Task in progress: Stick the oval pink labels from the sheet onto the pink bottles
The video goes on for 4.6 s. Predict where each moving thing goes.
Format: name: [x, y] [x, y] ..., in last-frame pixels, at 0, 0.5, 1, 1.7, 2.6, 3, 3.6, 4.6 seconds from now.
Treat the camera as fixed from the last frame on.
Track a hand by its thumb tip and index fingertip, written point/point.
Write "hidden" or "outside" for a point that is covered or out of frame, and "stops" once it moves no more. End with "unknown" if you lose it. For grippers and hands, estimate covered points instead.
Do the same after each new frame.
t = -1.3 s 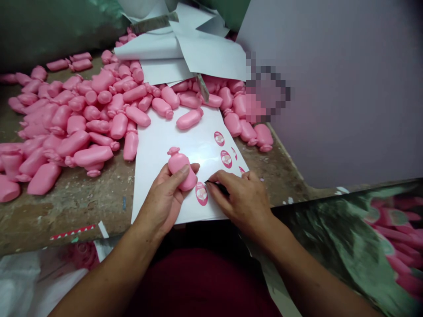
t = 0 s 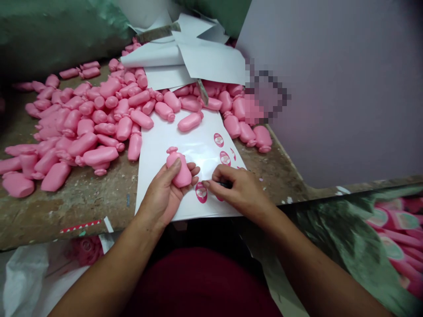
pink bottle: [178, 168] [192, 190] [189, 194] [190, 193] [186, 192] [55, 264] hidden hidden
pink bottle: [135, 144] [135, 144] [135, 144] [135, 144] [135, 144] [135, 144] [130, 141] [172, 170]
oval pink label: [201, 192] [199, 202] [194, 203] [193, 200] [186, 193] hidden hidden hidden
small black blade tool: [223, 183] hidden hidden hidden [225, 175] [240, 162] [229, 169] [223, 184]
left hand: [181, 158]/[184, 159] [181, 164]/[201, 169] [172, 170]/[199, 174] [180, 174]/[199, 173] [198, 192]/[196, 179] [72, 252]/[80, 228] [139, 145]/[133, 141] [188, 155]/[179, 157]
right hand: [204, 181]/[217, 188] [203, 185]/[212, 195] [200, 186]/[209, 197] [200, 183]/[208, 194] [207, 170]/[206, 170] [235, 163]/[232, 168] [231, 168]/[230, 176] [217, 184]/[216, 187]

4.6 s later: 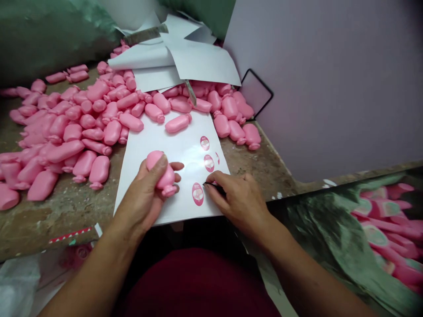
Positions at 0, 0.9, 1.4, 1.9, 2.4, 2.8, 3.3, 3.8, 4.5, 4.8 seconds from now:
pink bottle: [161, 173] [174, 175] [179, 175] [176, 175] [173, 174] [187, 188] [186, 197] [187, 197] [175, 196] [134, 204]
oval pink label: [198, 194] [198, 194] [198, 194] [199, 192] [199, 194] [198, 200] [189, 204] [189, 204] [177, 197] [138, 204]
left hand: [174, 157]/[167, 159] [184, 173]/[179, 162] [189, 171]/[183, 160] [186, 172]/[182, 163] [183, 171]/[179, 161] [182, 165]/[192, 165] [171, 164]/[199, 175] [183, 173]/[198, 175] [191, 200]/[184, 173] [126, 183]/[146, 179]
right hand: [208, 184]/[207, 187] [207, 184]/[208, 185] [207, 183]/[209, 186] [207, 182]/[208, 185] [203, 184]/[214, 191] [205, 184]/[212, 193] [197, 188]/[204, 198] [197, 187]/[204, 198] [209, 178]/[215, 184] [200, 179]/[208, 185]

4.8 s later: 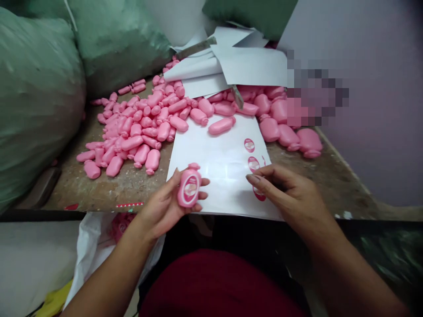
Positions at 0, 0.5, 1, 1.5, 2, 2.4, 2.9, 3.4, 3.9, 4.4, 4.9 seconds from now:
pink bottle: [189, 187] [194, 188] [199, 189] [202, 187] [205, 190] [205, 191] [201, 191] [201, 188] [201, 187] [198, 182] [201, 190]
oval pink label: [190, 188] [193, 188] [199, 189] [202, 188] [206, 190] [206, 187] [204, 185] [200, 186] [200, 185] [197, 185] [200, 192]
small black blade tool: hidden [221, 204] [215, 208] [226, 206] [226, 208] [236, 193] [242, 187] [216, 220] [210, 222] [243, 230] [227, 183]
left hand: [181, 170]/[194, 170] [187, 175]/[200, 171] [191, 175]/[205, 173] [194, 174]/[206, 175] [200, 175]/[211, 174] [201, 174]/[213, 174] [198, 175]/[209, 172] [195, 174]/[208, 174] [194, 174]/[207, 176] [190, 171]/[201, 166] [213, 209]/[207, 169]
right hand: [248, 176]/[255, 185] [219, 203]/[208, 196] [217, 203]/[208, 199] [215, 203]/[200, 199] [218, 200]/[207, 206] [213, 193]/[214, 201] [213, 189]/[214, 195] [215, 199]/[201, 206] [211, 200]/[197, 203] [226, 213]/[208, 213] [228, 183]/[219, 185]

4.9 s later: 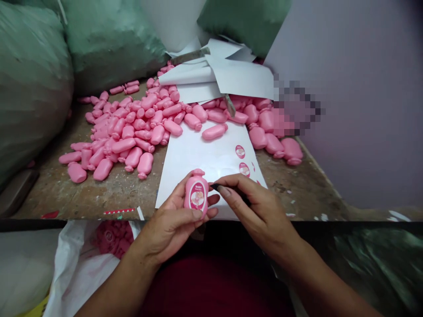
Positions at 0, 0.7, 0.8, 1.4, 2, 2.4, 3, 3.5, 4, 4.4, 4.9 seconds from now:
pink bottle: [196, 195] [198, 196] [199, 196] [202, 196] [206, 197] [203, 197] [203, 199] [201, 197] [200, 197] [205, 197] [201, 198]
oval pink label: [196, 197] [199, 199] [200, 199] [205, 202] [209, 202] [206, 203] [205, 204] [205, 203] [205, 202] [209, 204] [203, 206]
small black blade tool: [221, 188] [221, 191] [222, 191] [234, 197] [236, 197] [234, 198] [236, 203] [231, 202] [228, 203] [235, 196] [224, 198]
left hand: [208, 214]/[201, 174] [206, 205]/[200, 174] [209, 205]/[199, 174] [212, 207]/[201, 175] [218, 210]/[206, 177] [214, 206]/[205, 176] [215, 207]/[207, 180] [209, 205]/[200, 176] [209, 203]/[200, 176] [217, 209]/[208, 177] [198, 180]/[212, 182]
right hand: [222, 188]/[214, 189] [220, 190]/[215, 191] [221, 190]/[215, 192] [214, 192]/[219, 199] [223, 193]/[219, 193] [221, 194]/[217, 194] [221, 197]/[224, 201] [215, 199]/[213, 196] [220, 202]/[212, 197] [214, 196]/[218, 198] [213, 196]/[209, 198]

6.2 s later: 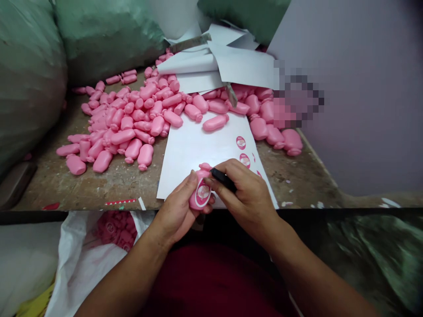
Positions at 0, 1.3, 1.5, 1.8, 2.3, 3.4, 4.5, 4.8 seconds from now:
pink bottle: [201, 188] [200, 184] [199, 183] [202, 183] [203, 183] [199, 182] [205, 194] [173, 209]
oval pink label: [203, 193] [204, 192] [204, 191] [206, 189] [206, 188] [202, 188] [206, 198] [172, 214]
small black blade tool: [223, 179] [227, 182] [230, 179] [227, 174] [226, 173] [224, 168] [228, 171] [240, 164]
left hand: [196, 168]/[211, 172] [197, 167]/[209, 167] [195, 167]/[207, 166] [196, 166]/[212, 172] [196, 169]/[212, 173] [206, 177]/[209, 170] [223, 222]/[216, 184] [172, 210]/[181, 202]
right hand: [209, 178]/[210, 182] [210, 180]/[211, 183] [210, 179]/[212, 183] [206, 176]/[213, 181] [204, 177]/[212, 181] [203, 171]/[210, 164] [204, 178]/[209, 173] [219, 165]/[223, 168]

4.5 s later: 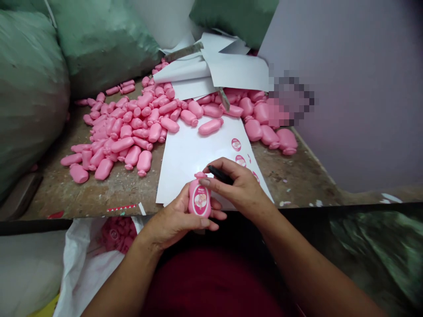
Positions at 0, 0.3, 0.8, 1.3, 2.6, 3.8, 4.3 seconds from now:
pink bottle: [200, 197] [170, 213] hidden hidden hidden hidden hidden
pink bottle: [144, 162] [144, 162] [142, 161] [169, 151] [251, 218] [208, 194] [208, 193]
oval pink label: [200, 201] [169, 218] hidden hidden hidden hidden hidden
oval pink label: hidden hidden [245, 185] [245, 185] [279, 160] [213, 202] [212, 200]
small black blade tool: [220, 174] [231, 167] [260, 155] [264, 183] [306, 169] [231, 184] [231, 184]
left hand: [217, 224]/[211, 187] [169, 214]/[178, 206] [138, 169]/[150, 163] [169, 158]/[158, 140] [235, 217]/[250, 215] [191, 173]/[214, 178] [191, 174]/[213, 177]
right hand: [198, 182]/[203, 177] [211, 169]/[216, 171] [259, 153]/[248, 158] [262, 186]/[248, 181] [301, 174]/[289, 165] [209, 190]/[217, 195] [208, 188]/[215, 193]

